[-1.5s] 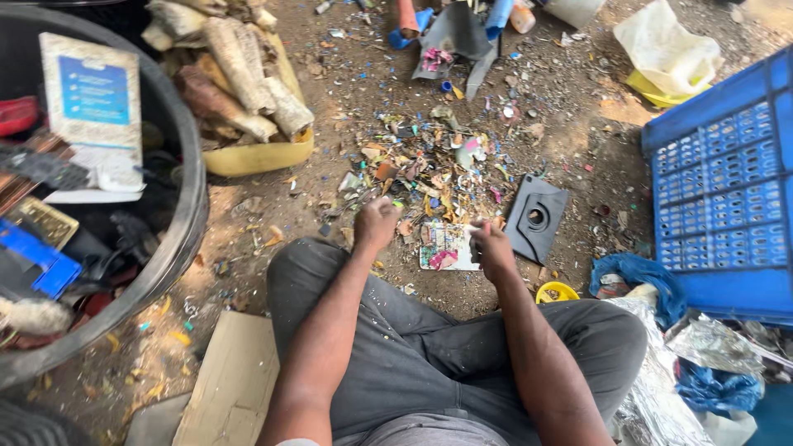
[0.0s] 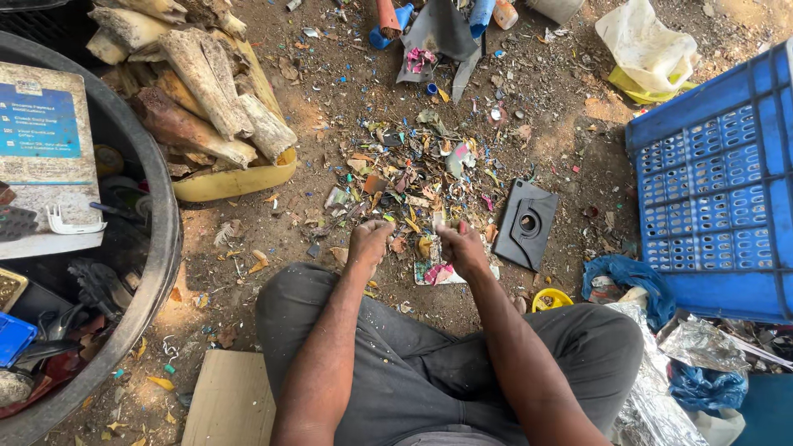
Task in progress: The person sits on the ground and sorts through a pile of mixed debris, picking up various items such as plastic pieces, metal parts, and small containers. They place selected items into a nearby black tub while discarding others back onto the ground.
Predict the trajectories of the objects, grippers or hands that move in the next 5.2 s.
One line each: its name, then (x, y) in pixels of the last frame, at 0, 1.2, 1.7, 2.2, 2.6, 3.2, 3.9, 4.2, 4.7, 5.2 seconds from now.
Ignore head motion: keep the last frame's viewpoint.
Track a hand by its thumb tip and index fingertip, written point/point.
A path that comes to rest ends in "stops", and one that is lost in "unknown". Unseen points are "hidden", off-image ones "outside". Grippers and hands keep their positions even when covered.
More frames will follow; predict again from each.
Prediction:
curved red plastic strip: hidden hidden hidden (431, 280) (434, 286) hidden hidden (307, 220) (4, 330) (4, 330)
small white plastic block: hidden hidden hidden hidden hidden hidden (455, 251) (309, 176) (39, 288) (39, 288)
left hand: (392, 225)/(392, 228) (336, 208)/(335, 208) (336, 208)/(335, 207) (383, 222)/(379, 211) (440, 264)/(435, 245) (755, 374)/(747, 319) (320, 213)/(324, 221) (356, 190)/(364, 199) (352, 187)/(374, 195) (296, 198)/(314, 199)
right hand: (441, 229)/(442, 233) (398, 204)/(397, 208) (386, 222)/(388, 219) (429, 239)/(423, 244) (438, 239)/(430, 258) (448, 244)/(435, 257) (472, 234)/(462, 236) (335, 181)/(298, 182) (359, 235)/(358, 216) (322, 277)/(323, 256)

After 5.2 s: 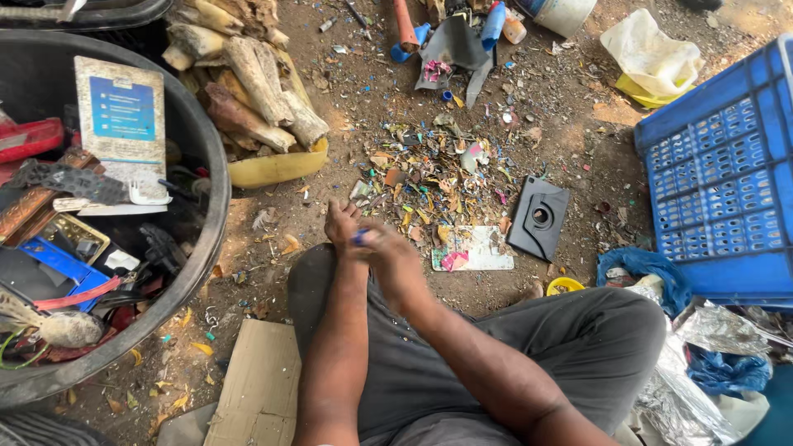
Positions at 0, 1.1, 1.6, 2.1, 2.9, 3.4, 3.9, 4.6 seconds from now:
left hand: (327, 198)/(343, 200) (394, 196)/(396, 199) (404, 203)/(407, 209) (396, 197)/(402, 205) stops
right hand: (356, 259)/(356, 242) (464, 223)/(466, 217) (449, 201)/(444, 197) (454, 220)/(451, 213) (465, 204)/(469, 199) (426, 225)/(424, 233) (440, 187)/(441, 185) (446, 194)/(441, 196)

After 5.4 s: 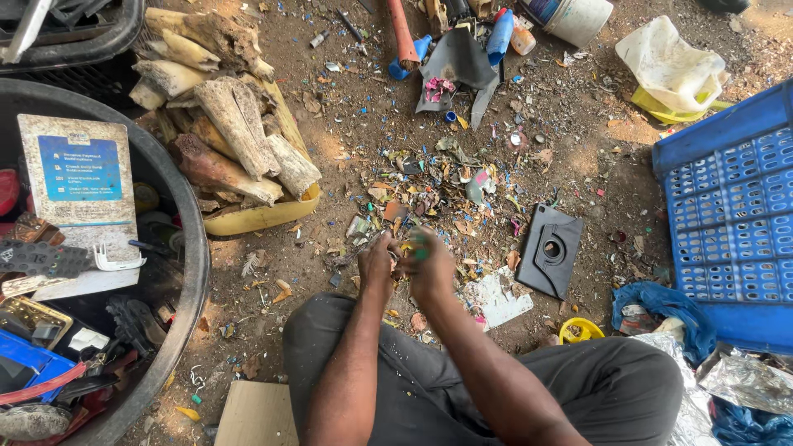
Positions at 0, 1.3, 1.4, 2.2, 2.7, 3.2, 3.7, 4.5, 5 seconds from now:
black round plastic disc: hidden hidden hidden hidden (504, 244) (490, 242) (85, 273) stops
small green plastic piece: (420, 253) (101, 266) stops
left hand: (385, 234)/(395, 247) (388, 234)/(395, 243) (387, 233)/(394, 242) (390, 233)/(396, 242) (392, 234)/(398, 245) (391, 234)/(398, 245) (388, 234)/(395, 243) (379, 230)/(390, 241) (333, 232)/(342, 233)
right hand: (422, 234)/(417, 236) (449, 225)/(449, 227) (450, 209)/(450, 204) (440, 238)/(444, 230) (513, 239)/(501, 241) (492, 239)/(492, 246) (423, 242)/(423, 238) (455, 242)/(443, 247) (401, 231)/(410, 242)

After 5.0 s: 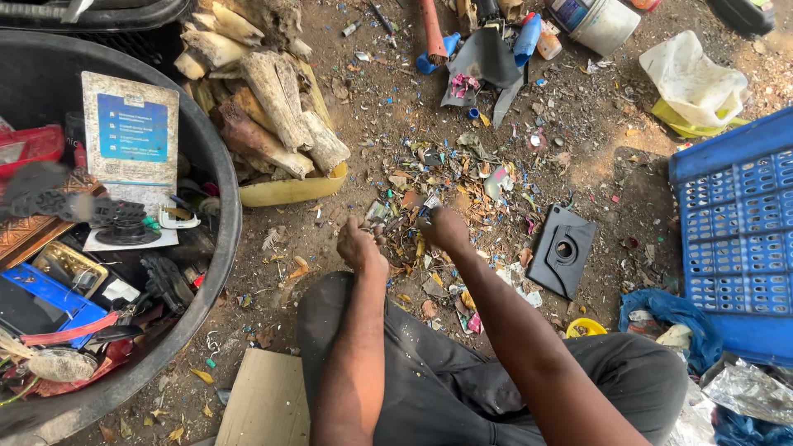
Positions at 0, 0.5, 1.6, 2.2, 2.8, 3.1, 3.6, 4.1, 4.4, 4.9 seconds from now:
brown square plastic piece: (410, 199) (410, 199) (419, 193) (399, 188) hidden hidden hidden hidden hidden hidden
left hand: (352, 218)/(360, 220) (369, 214)/(380, 219) (374, 214)/(387, 219) (341, 221)/(353, 222) (324, 220)/(333, 215) (332, 215)/(343, 218) (345, 215)/(357, 220) (353, 216)/(368, 222) (362, 213)/(378, 219) (366, 213)/(380, 219)
right hand: (418, 220)/(426, 231) (484, 237)/(481, 236) (415, 195)/(417, 195) (411, 208)/(409, 196) (454, 255)/(451, 248) (502, 239)/(513, 230) (530, 253)/(533, 247) (504, 254)/(500, 250) (489, 248)/(483, 242) (439, 222)/(440, 223)

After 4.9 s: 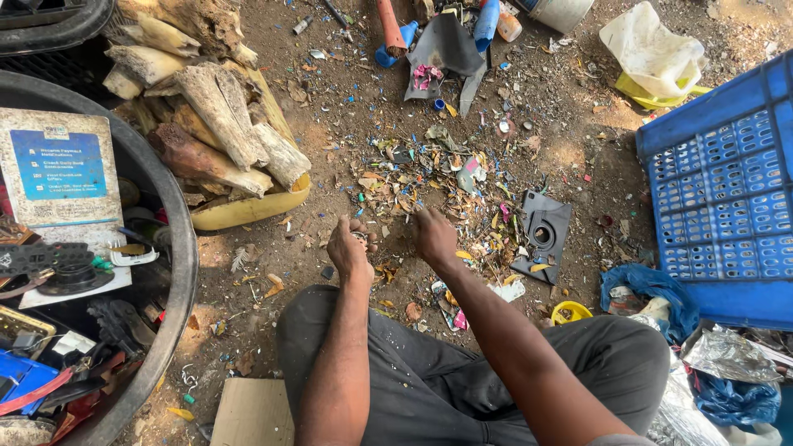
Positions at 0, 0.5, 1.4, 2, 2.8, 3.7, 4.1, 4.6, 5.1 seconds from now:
grey-green and pink flat plastic piece: (467, 175) (467, 175) (467, 175) (458, 214) (445, 270) (443, 272) (439, 272) (403, 227) hidden
left hand: (341, 218)/(358, 224) (342, 220)/(357, 227) (349, 215)/(362, 223) (349, 220)/(365, 224) (360, 219)/(374, 227) (377, 223)/(387, 233) (376, 222)/(387, 231) (373, 211)/(380, 222) (379, 216)/(392, 223)
right hand: (419, 219)/(419, 221) (397, 239)/(402, 234) (367, 228)/(368, 195) (442, 217)/(431, 204) (452, 269)/(456, 258) (476, 243)/(474, 234) (431, 273)/(449, 271) (430, 221)/(423, 207) (440, 223)/(446, 215)

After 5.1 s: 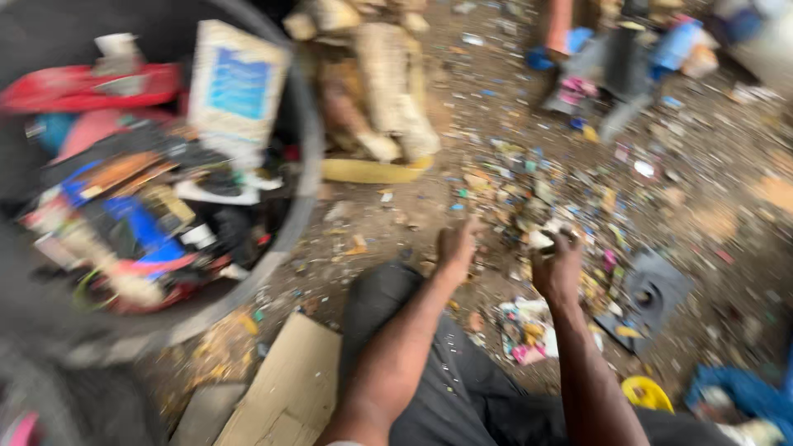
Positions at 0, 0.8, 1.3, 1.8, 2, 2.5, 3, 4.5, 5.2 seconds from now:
right hand: (531, 248)/(539, 241) (503, 275)/(488, 268) (500, 285)/(542, 260) (532, 258)/(534, 255) (523, 254)/(528, 241) (533, 260)/(531, 255) (560, 238)/(554, 240) (569, 216)/(578, 224) (351, 180)/(342, 168)

